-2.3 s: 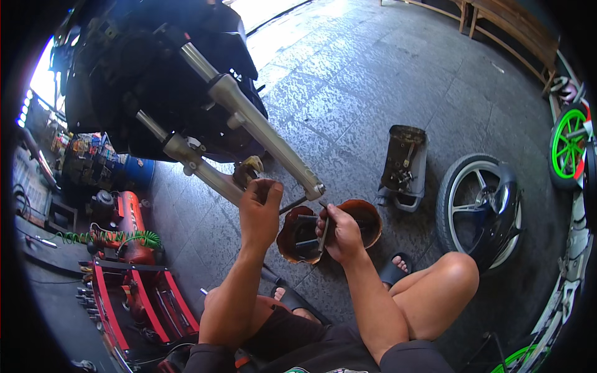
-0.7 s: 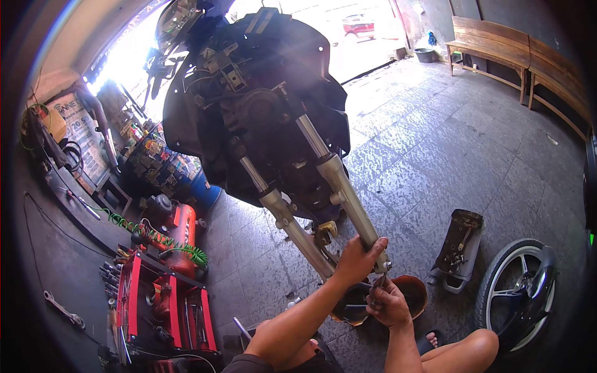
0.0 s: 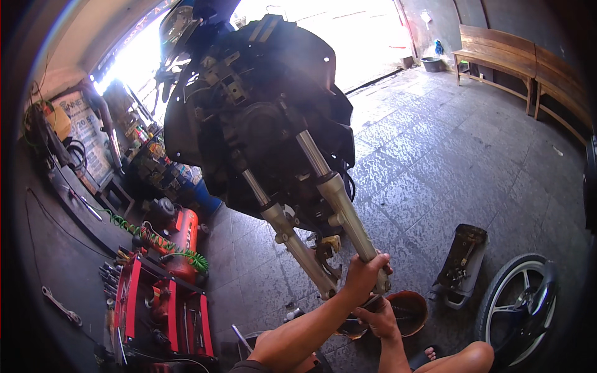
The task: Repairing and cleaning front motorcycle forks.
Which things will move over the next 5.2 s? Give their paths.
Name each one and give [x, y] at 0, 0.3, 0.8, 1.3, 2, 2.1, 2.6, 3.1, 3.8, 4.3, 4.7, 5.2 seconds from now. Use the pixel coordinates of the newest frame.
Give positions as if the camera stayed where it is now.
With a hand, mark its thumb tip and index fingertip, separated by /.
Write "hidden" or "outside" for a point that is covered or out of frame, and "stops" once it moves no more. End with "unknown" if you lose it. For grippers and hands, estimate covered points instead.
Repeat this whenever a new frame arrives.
silver fork leg without caliper mount: [350, 224] [358, 223] [384, 220] [408, 215] [418, 215] [412, 215] [410, 218] [401, 221] [364, 222] [371, 227] stops
metal hex socket wrench: [371, 303] hidden hidden hidden hidden hidden hidden [395, 325] [398, 317] [400, 312] [405, 310] [410, 308]
left hand: [385, 256]/[381, 257] [389, 258]/[390, 268] [402, 263]/[399, 268] [411, 261]/[409, 262] [417, 264]/[410, 264] [412, 260]/[408, 262] [413, 263]/[411, 265] [407, 261]/[405, 264] [396, 264]/[393, 267] [396, 263]/[396, 275] [399, 263]/[401, 270] [399, 265]/[399, 269]
right hand: [354, 312]/[358, 302] [355, 312]/[358, 301] [371, 295]/[370, 283] [386, 277]/[376, 277] [428, 266]/[413, 270] [426, 267]/[414, 270] [443, 264]/[435, 277] [399, 318]/[390, 323] [396, 279]/[398, 275] [393, 324]/[397, 333] [374, 286]/[377, 275] [413, 321]/[423, 324]

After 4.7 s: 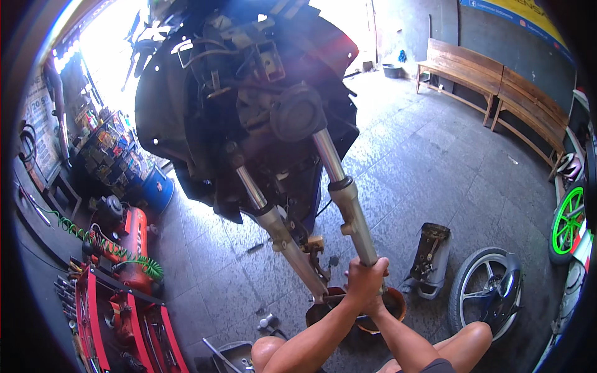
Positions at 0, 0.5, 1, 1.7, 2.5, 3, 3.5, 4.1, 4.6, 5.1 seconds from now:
metal hex socket wrench: [390, 304] [394, 301] hidden hidden hidden [364, 314] [387, 293] [383, 280] [382, 292] [381, 307]
left hand: [383, 260]/[385, 266] [384, 261]/[383, 266] [382, 260]/[381, 265] [383, 258]/[382, 262] [379, 257]/[381, 263] [380, 257]/[378, 261] stops
right hand: [350, 284]/[351, 273] [400, 313]/[409, 314] [361, 272]/[359, 270] [347, 285]/[348, 279] [352, 280]/[355, 269] [355, 313]/[348, 313] [400, 300]/[403, 299] [394, 270]/[394, 272] [352, 279]/[351, 272] [375, 323]/[374, 311]

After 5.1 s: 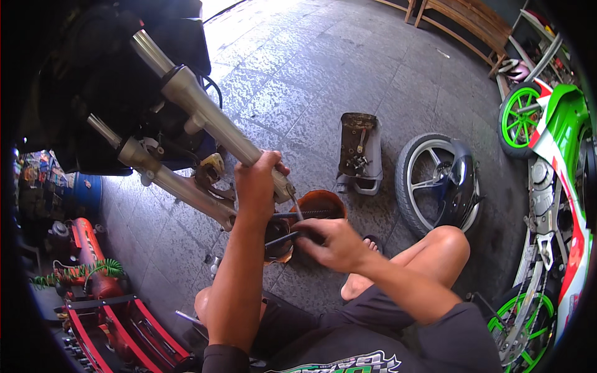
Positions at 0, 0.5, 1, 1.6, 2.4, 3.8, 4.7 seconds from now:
silver fork leg without caliper mount: [222, 129] [228, 135] [233, 138] stops
metal hex socket wrench: [300, 216] [290, 181] [305, 206] [271, 196] [282, 198] [286, 202] [291, 199]
left hand: [275, 154]/[275, 159] [262, 152]/[262, 155] [251, 143]/[254, 154] [253, 215]/[258, 217] [287, 200]/[292, 200] [279, 190]/[279, 189] [283, 193]/[280, 191]
right hand: [300, 239]/[294, 223] [290, 187]/[281, 174] [299, 199]/[299, 195] [270, 199]/[271, 198] [295, 185]/[289, 184] [287, 208]/[288, 200] [290, 203]/[287, 198]

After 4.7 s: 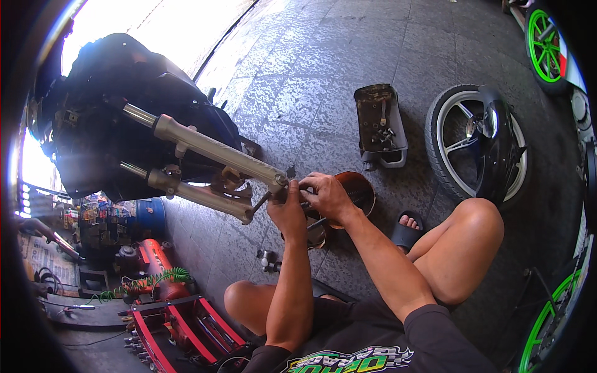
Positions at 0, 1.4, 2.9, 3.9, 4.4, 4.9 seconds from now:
metal hex socket wrench: [302, 187] [353, 203] [358, 202] hidden hidden hidden
left hand: [292, 183]/[291, 181] [340, 215]/[350, 216] [377, 248]/[379, 253] [342, 245]/[347, 247] [261, 214]/[258, 222] [257, 209]/[258, 226]
right hand: [301, 191]/[300, 187] [357, 206]/[359, 202] [355, 203]/[356, 207] [321, 206]/[326, 207] [302, 174]/[304, 164] [300, 179]/[302, 165]

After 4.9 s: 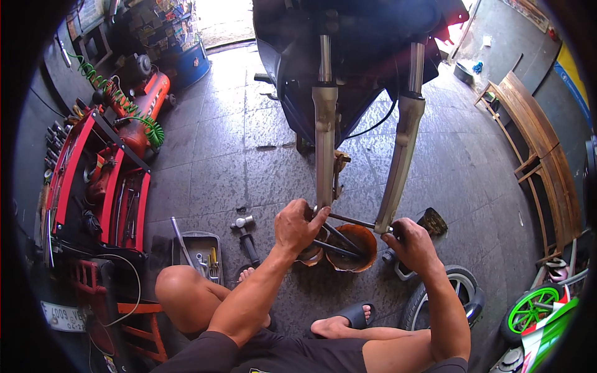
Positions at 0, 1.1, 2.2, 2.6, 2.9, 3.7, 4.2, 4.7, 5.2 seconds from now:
long steel axle bolt: [353, 221] [351, 221] [348, 220] [366, 223] [361, 222] [369, 224] [375, 228] [372, 227] [461, 235]
left hand: [327, 209]/[306, 217] [332, 205]/[302, 211] [314, 189]/[300, 185] [342, 164]/[332, 158] [343, 164]/[334, 157] [346, 167]/[333, 157] [346, 167]/[334, 156] [344, 166]/[332, 156] [337, 165]/[327, 158]
right hand: [386, 236]/[394, 228] [384, 229]/[387, 233] [363, 236]/[372, 225] [337, 212]/[339, 215] [340, 227]/[345, 226] [342, 231]/[349, 226] [352, 230]/[357, 228] [399, 239]/[409, 234] [481, 239]/[484, 254]

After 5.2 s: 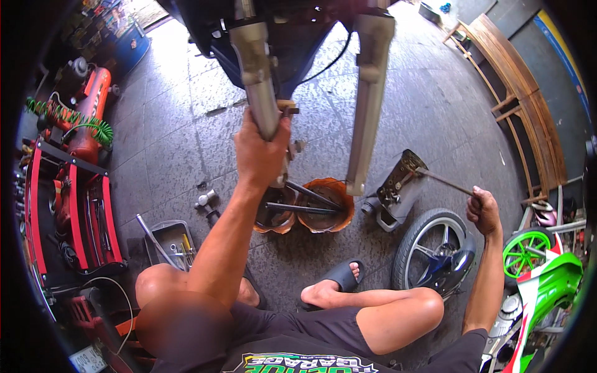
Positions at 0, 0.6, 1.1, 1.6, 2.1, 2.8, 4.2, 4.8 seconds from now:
silver fork leg with caliper mount: [264, 104] [264, 108] [269, 118] [271, 121] [272, 127] [275, 126] [287, 119] [273, 123]
long steel axle bolt: [448, 183] [395, 195] [397, 191] [397, 191] [397, 191] [397, 191] hidden hidden
left hand: [286, 118]/[274, 111] [281, 95]/[245, 82] [274, 58]/[244, 58] [286, 65]/[252, 68] [287, 92]/[260, 87] [289, 100]/[269, 88] [313, 107]/[272, 96] [247, 105]/[231, 101]
right hand: [471, 187]/[476, 204] [399, 192]/[400, 187] [313, 235]/[321, 245] [330, 222]/[323, 234] [336, 213]/[330, 225] [286, 221]/[286, 232] [348, 221]/[346, 232] [328, 235]/[329, 244]

